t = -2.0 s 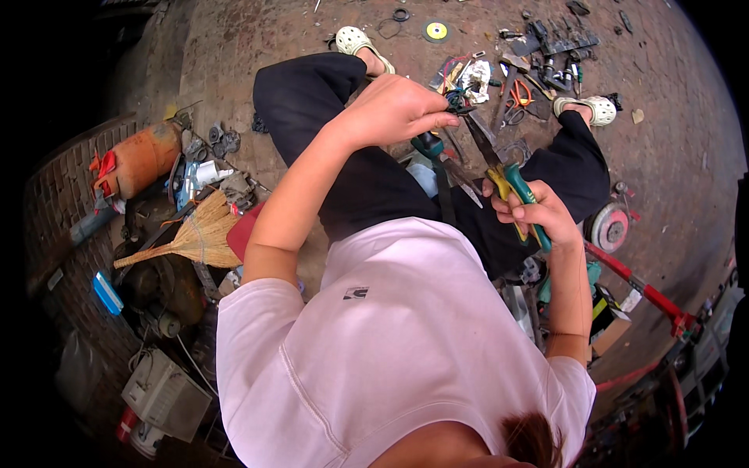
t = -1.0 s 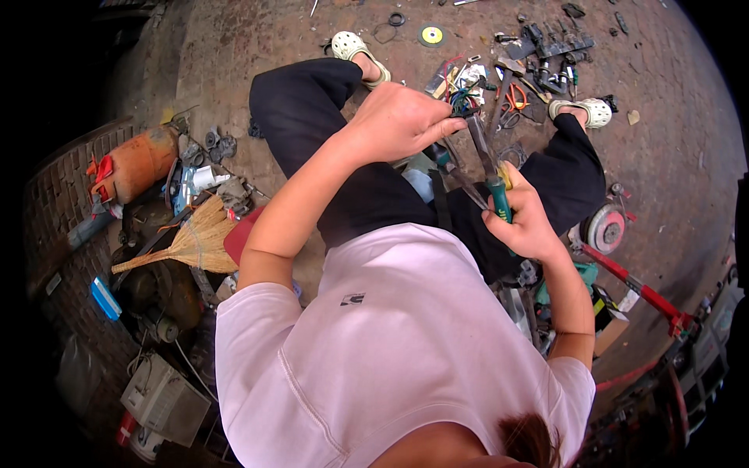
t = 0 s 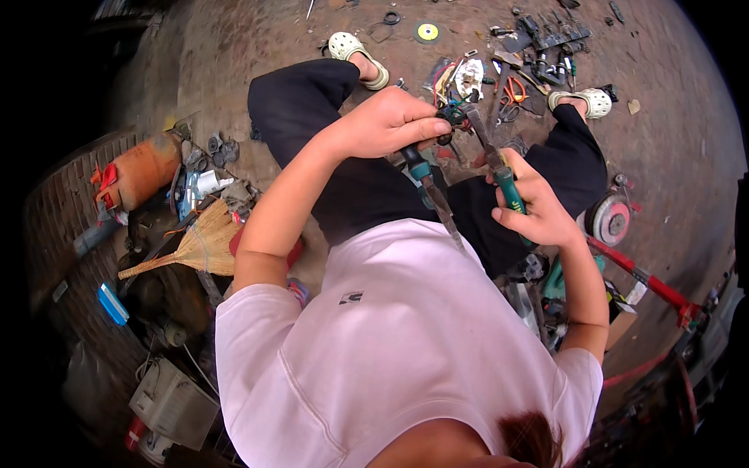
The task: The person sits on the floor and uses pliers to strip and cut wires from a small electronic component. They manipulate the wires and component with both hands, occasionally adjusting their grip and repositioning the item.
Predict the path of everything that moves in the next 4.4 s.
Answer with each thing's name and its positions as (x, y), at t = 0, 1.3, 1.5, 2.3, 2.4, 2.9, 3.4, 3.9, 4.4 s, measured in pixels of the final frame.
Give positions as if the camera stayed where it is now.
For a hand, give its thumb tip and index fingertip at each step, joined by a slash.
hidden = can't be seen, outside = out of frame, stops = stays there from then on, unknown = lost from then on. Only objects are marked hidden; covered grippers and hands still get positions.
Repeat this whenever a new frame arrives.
yellow and green combination pliers: (497, 165) (514, 135) (508, 131) (496, 144) (497, 144) (490, 145) (484, 144) (488, 149) (482, 140)
teal-handled needle-nose pliers: (426, 181) (444, 101) (447, 111) (451, 127) (451, 126) (449, 125) (446, 121) stops
small black component with colored wires: (454, 113) (504, 88) (501, 85) (491, 91) (493, 91) (481, 92) (476, 89) (473, 99) (475, 89)
left hand: (447, 131)/(419, 143) (446, 121)/(441, 124) (444, 136)/(435, 144) (459, 148)/(458, 151) (459, 149)/(459, 150) (457, 150)/(453, 154) (453, 142)/(445, 150) (438, 144)/(425, 149) (448, 142)/(440, 149)
right hand: (499, 216)/(513, 208) (512, 155)/(498, 151) (502, 149)/(491, 147) (478, 176)/(475, 166) (479, 175)/(477, 167) (472, 177)/(481, 188) (469, 180)/(476, 185) (483, 189)/(484, 189) (469, 176)/(467, 174)

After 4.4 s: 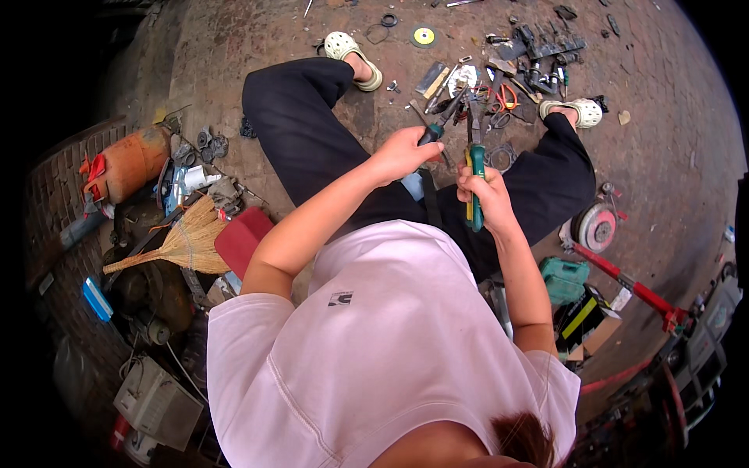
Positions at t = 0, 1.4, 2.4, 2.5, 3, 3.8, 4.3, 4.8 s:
yellow and green combination pliers: (475, 145) (512, 136) (505, 139) (487, 139) (495, 156) (487, 149) (480, 157) (488, 180)
teal-handled needle-nose pliers: (438, 125) (434, 115) (416, 124) (412, 115) (430, 113) (440, 114) (437, 119) (431, 112)
small black component with colored wires: (472, 95) (485, 78) (465, 88) (449, 78) (472, 84) (487, 83) (487, 93) (486, 120)
left hand: (442, 146)/(433, 152) (415, 103)/(401, 137) (389, 111)/(380, 149) (386, 105)/(379, 143) (435, 129)/(435, 138) (446, 133)/(421, 136) (439, 136)/(423, 133) (412, 124)/(416, 107)
right hand: (461, 180)/(458, 178) (492, 178)/(486, 182) (496, 172)/(494, 159) (488, 177)/(490, 167) (490, 207)/(475, 204) (475, 193)/(470, 198) (483, 197)/(486, 212) (520, 218)/(511, 239)

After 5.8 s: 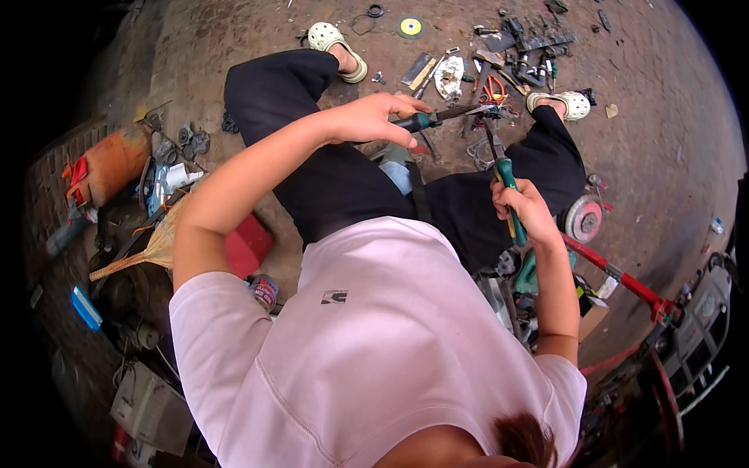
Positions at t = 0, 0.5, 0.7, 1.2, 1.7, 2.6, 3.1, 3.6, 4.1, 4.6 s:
yellow and green combination pliers: (501, 163) (526, 168) (519, 161) (480, 169) (457, 169) (460, 152) (465, 149) (500, 144) (489, 152) (483, 154)
teal-handled needle-nose pliers: (429, 119) (450, 112) (442, 127) (420, 148) (404, 154) (405, 142) (417, 135) (425, 129) (414, 110) (419, 112)
small black component with colored wires: (488, 112) (500, 115) (495, 112) (454, 127) (430, 129) (429, 126) (435, 114) (458, 106) (448, 82) (462, 84)
left hand: (412, 145)/(408, 136) (452, 141)/(434, 147) (447, 154)/(435, 143) (417, 174)/(399, 159) (400, 179)/(386, 169) (398, 165)/(388, 136) (410, 156)/(403, 150) (413, 156)/(420, 144) (405, 135)/(407, 99) (411, 136)/(419, 99)
right hand: (497, 194)/(496, 201) (524, 208)/(519, 208) (517, 196)/(514, 203) (481, 201)/(487, 212) (459, 199)/(470, 208) (464, 176)/(476, 188) (469, 184)/(483, 181) (502, 177)/(505, 168) (517, 189)/(514, 209) (515, 185)/(511, 208)

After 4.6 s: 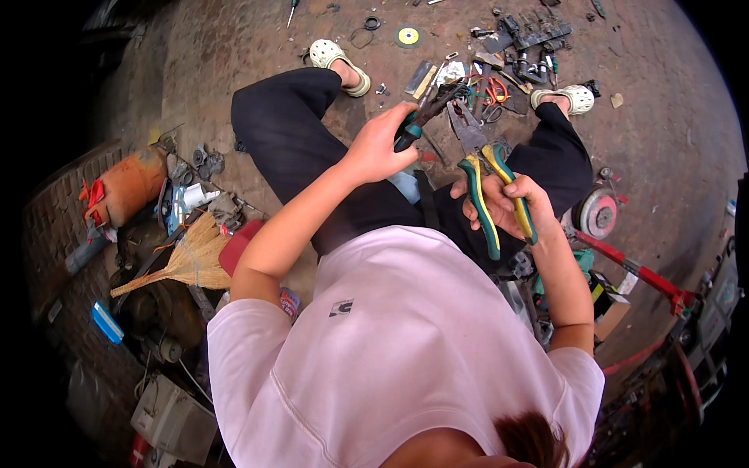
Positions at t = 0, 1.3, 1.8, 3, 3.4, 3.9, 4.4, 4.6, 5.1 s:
yellow and green combination pliers: (480, 158) (523, 137) (517, 152) (495, 175) (503, 175) (498, 165) (497, 163) (496, 164) (489, 163)
teal-handled needle-nose pliers: (418, 122) (423, 147) (429, 120) (466, 108) (441, 112) (428, 137) (447, 141) stops
small black component with colored wires: (456, 90) (477, 123) (487, 92) (484, 97) (474, 123) (467, 115) (466, 118) (466, 116) (464, 109)
left hand: (412, 146)/(417, 109) (390, 161)/(435, 176) (415, 148)/(448, 137) (472, 121)/(468, 103) (449, 131)/(446, 109) (429, 145)/(429, 147) (440, 164)/(450, 145) (441, 167)/(452, 156) (446, 161)/(451, 159)
right hand: (514, 186)/(512, 209) (533, 163)/(541, 152) (504, 187)/(511, 189) (514, 211)/(506, 230) (508, 214)/(501, 224) (509, 196)/(508, 211) (510, 196)/(508, 211) (504, 197)/(502, 209) (495, 198)/(494, 206)

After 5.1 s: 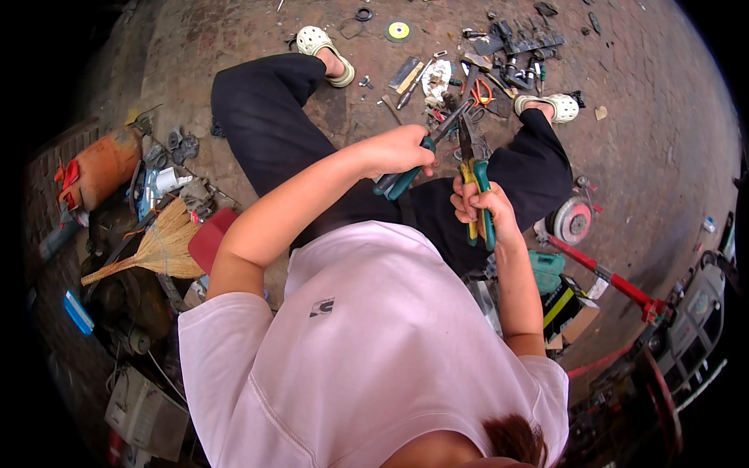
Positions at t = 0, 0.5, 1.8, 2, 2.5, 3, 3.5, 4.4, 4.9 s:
yellow and green combination pliers: (472, 165) (487, 167) (480, 160) (473, 156) (461, 150) (450, 149) (457, 161) (451, 161) (444, 155)
teal-handled needle-nose pliers: (431, 140) (439, 137) (433, 129) (424, 132) (422, 134) (416, 144) (409, 151) (407, 137) (405, 135)
small black component with colored wires: (451, 109) (456, 107) (444, 98) (446, 98) (434, 116) (422, 106) (421, 115) (415, 102) (412, 101)
left hand: (428, 160)/(432, 158) (456, 157)/(446, 161) (432, 148)/(431, 132) (430, 151)/(430, 140) (424, 144)/(422, 142) (423, 144)/(428, 151) (425, 151)/(422, 162) (409, 171)/(390, 164) (409, 162)/(405, 156)
right hand: (476, 200)/(474, 208) (507, 210)/(497, 226) (488, 201)/(488, 212) (483, 190)/(485, 202) (465, 174)/(469, 181) (458, 175)/(463, 186) (467, 191)/(471, 197) (462, 190)/(458, 190) (451, 178)/(455, 184)

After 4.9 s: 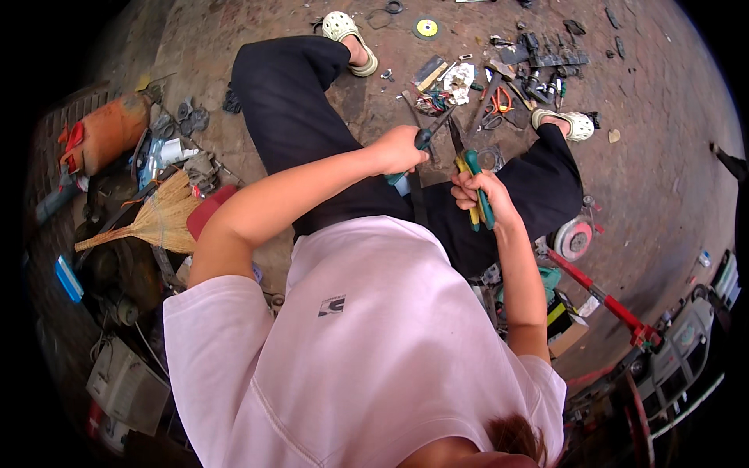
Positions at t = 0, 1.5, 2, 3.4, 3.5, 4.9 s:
yellow and green combination pliers: (465, 158) (530, 193) (516, 216) (527, 187) (531, 188) (498, 6)
teal-handled needle-nose pliers: (427, 133) (434, 130) hidden (455, 84) stops
left hand: (427, 161)/(424, 154) (427, 140)/(426, 127) (531, 152)/(544, 141) (577, 300)/(584, 301) (582, 316)/(590, 318) (568, 55)/(565, 46)
right hand: (469, 182)/(472, 189) (508, 211)/(518, 212) (489, 250)/(499, 243) (495, 219)/(500, 219) (494, 215)/(499, 217) (484, 8)/(486, 19)

